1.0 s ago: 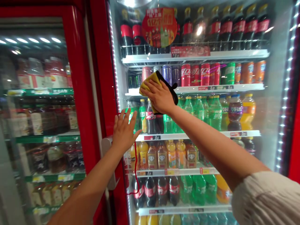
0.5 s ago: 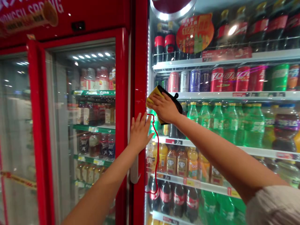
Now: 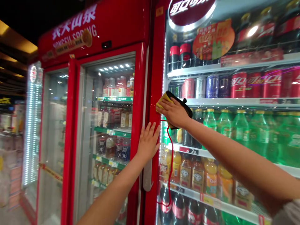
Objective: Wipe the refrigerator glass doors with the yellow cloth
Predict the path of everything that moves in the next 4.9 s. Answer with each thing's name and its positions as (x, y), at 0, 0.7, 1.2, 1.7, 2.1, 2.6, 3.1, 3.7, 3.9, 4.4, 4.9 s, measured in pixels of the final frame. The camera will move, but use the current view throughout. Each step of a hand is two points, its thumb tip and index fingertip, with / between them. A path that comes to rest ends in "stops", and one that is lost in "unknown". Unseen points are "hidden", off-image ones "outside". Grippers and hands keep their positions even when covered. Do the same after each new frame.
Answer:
yellow cloth with black backing: (171, 107) (163, 98) (175, 84) (180, 84) (199, 83) (210, 82) (226, 88) (264, 102) (252, 102) (289, 94) outside
left hand: (158, 143)/(159, 126) (159, 141)/(159, 125) (158, 136)/(158, 121) (164, 130)/(164, 115) (172, 124)/(169, 111) (181, 124)/(178, 109) (188, 127)/(185, 111) (207, 123)/(206, 107) (219, 118)/(220, 102) (245, 110)/(252, 90) (266, 108)/(278, 86)
right hand: (162, 112)/(156, 108) (155, 103)/(150, 103) (166, 89)/(161, 85) (170, 91)/(165, 89) (190, 91)/(183, 85) (200, 88)/(192, 82) (217, 94)/(209, 85) (245, 107)/(239, 95) (241, 108)/(229, 98) (276, 102)/(262, 91) outside/(286, 79)

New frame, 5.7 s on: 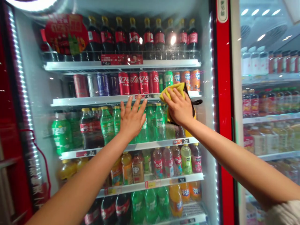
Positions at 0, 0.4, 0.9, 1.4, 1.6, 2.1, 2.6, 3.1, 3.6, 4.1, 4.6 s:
yellow cloth with black backing: (176, 100) (197, 94) (205, 99) (220, 96) (221, 85) (218, 84) (215, 77) (206, 76) (208, 70) (199, 75) (187, 81)
left hand: (144, 116)/(148, 97) (155, 115)/(161, 98) (169, 113)/(175, 98) (191, 112)/(196, 100) (199, 110)/(203, 97) (197, 103)/(201, 94) (191, 100)/(194, 88) (182, 97)/(183, 84) (178, 99)/(179, 87) (174, 99)/(175, 84) (167, 102)/(166, 85)
right hand: (169, 103)/(162, 93) (189, 96)/(185, 84) (196, 102)/(196, 90) (216, 100)/(210, 91) (218, 89)/(211, 81) (217, 87)/(207, 81) (213, 81)/(203, 74) (205, 76)/(196, 73) (203, 69)/(197, 63) (193, 76)/(185, 71) (182, 85)/(174, 81)

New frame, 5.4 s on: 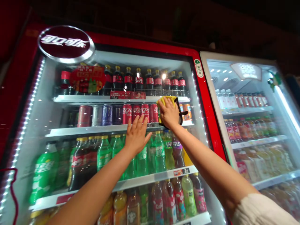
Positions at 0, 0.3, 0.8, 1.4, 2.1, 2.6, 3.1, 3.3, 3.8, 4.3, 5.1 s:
yellow cloth with black backing: (168, 107) (176, 114) (156, 120) (137, 123) (132, 111) (124, 116) (98, 127) (111, 112) (89, 120) (66, 119) (29, 111)
left hand: (150, 131)/(147, 117) (141, 136)/(139, 121) (136, 141)/(132, 125) (108, 144)/(106, 127) (93, 145)/(92, 128) (93, 146)/(92, 128) (69, 151)/(68, 132) (53, 154)/(52, 135) (31, 152)/(33, 132) (3, 160)/(6, 139) outside
right hand: (162, 110)/(158, 101) (170, 117)/(165, 111) (153, 127)/(144, 121) (133, 127)/(125, 123) (126, 112)/(122, 105) (122, 119)/(116, 112) (93, 135)/(84, 129) (103, 113)/(101, 104) (82, 122)/(79, 113) (56, 120)/(60, 111) (7, 111)/(9, 100)

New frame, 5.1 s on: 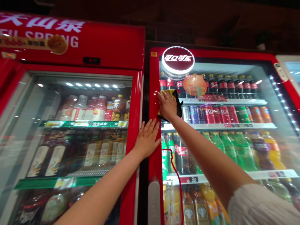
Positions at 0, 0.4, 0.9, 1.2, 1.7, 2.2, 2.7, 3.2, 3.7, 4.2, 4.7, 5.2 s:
yellow cloth with black backing: (169, 101) (166, 116) (159, 96) (160, 103) (165, 133) (171, 166) (166, 124) (183, 95) (225, 105) (179, 110) (180, 138) (186, 199)
left hand: (159, 137)/(159, 123) (160, 141)/(157, 126) (158, 132)/(156, 117) (155, 131)/(152, 115) (152, 142)/(156, 134) (158, 172)/(160, 171) (158, 146)/(160, 131) (165, 144)/(167, 132) (165, 144)/(168, 131) (166, 146)/(168, 132) (162, 164)/(162, 145) (160, 169)/(164, 151)
right hand: (160, 101)/(157, 94) (159, 120)/(152, 115) (152, 96)/(147, 94) (153, 106)/(149, 101) (159, 139)/(152, 136) (168, 174)/(157, 172) (162, 129)/(154, 124) (179, 95)/(175, 90) (220, 102)/(222, 94) (172, 114)/(167, 106) (176, 146)/(167, 139) (185, 214)/(172, 212)

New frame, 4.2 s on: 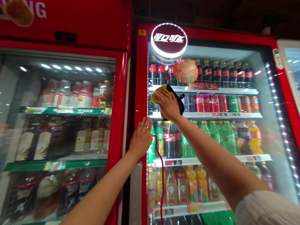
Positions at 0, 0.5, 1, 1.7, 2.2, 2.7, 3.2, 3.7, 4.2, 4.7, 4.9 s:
yellow cloth with black backing: (165, 99) (164, 127) (165, 180) (175, 103) (189, 95) (237, 89) (224, 82) (241, 87) (251, 88) (260, 83) (271, 86)
left hand: (150, 134)/(153, 121) (144, 150)/(145, 133) (142, 155)/(147, 138) (159, 128)/(160, 114) (179, 124)/(180, 112) (198, 124)/(199, 112) (208, 123)/(210, 110) (225, 125)/(226, 113) (231, 125)/(233, 112) (249, 125)/(254, 113) (255, 126)/(256, 114)
right hand: (157, 102)/(153, 94) (159, 134)/(151, 127) (163, 191)/(150, 190) (170, 108)/(164, 101) (183, 99)/(177, 92) (231, 87)/(232, 81) (219, 84)/(215, 78) (234, 90)/(232, 82) (246, 88)/(244, 81) (256, 83)/(254, 76) (268, 84)/(266, 78)

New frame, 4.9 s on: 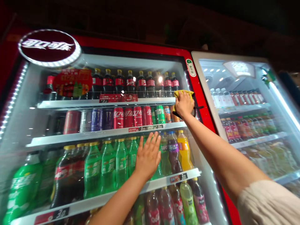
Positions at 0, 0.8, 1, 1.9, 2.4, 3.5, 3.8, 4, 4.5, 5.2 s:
yellow cloth with black backing: (184, 100) (184, 98) (189, 99) (210, 163) (177, 137) (149, 137) (123, 184) (143, 159) (98, 181) (81, 156)
left hand: (161, 151)/(161, 137) (172, 150)/(174, 135) (176, 151)/(178, 136) (179, 175)/(179, 156) (168, 173)/(164, 154) (103, 197)/(100, 173) (85, 209)/(81, 183) (58, 220)/(56, 190) outside/(27, 202) outside
right hand: (178, 98)/(179, 92) (177, 97)/(177, 90) (183, 100)/(182, 92) (204, 170)/(197, 159) (171, 146)/(165, 135) (139, 143)/(138, 131) (116, 202)/(104, 194) (133, 162)/(133, 147) (88, 195)/(79, 180) (65, 169)/(60, 154)

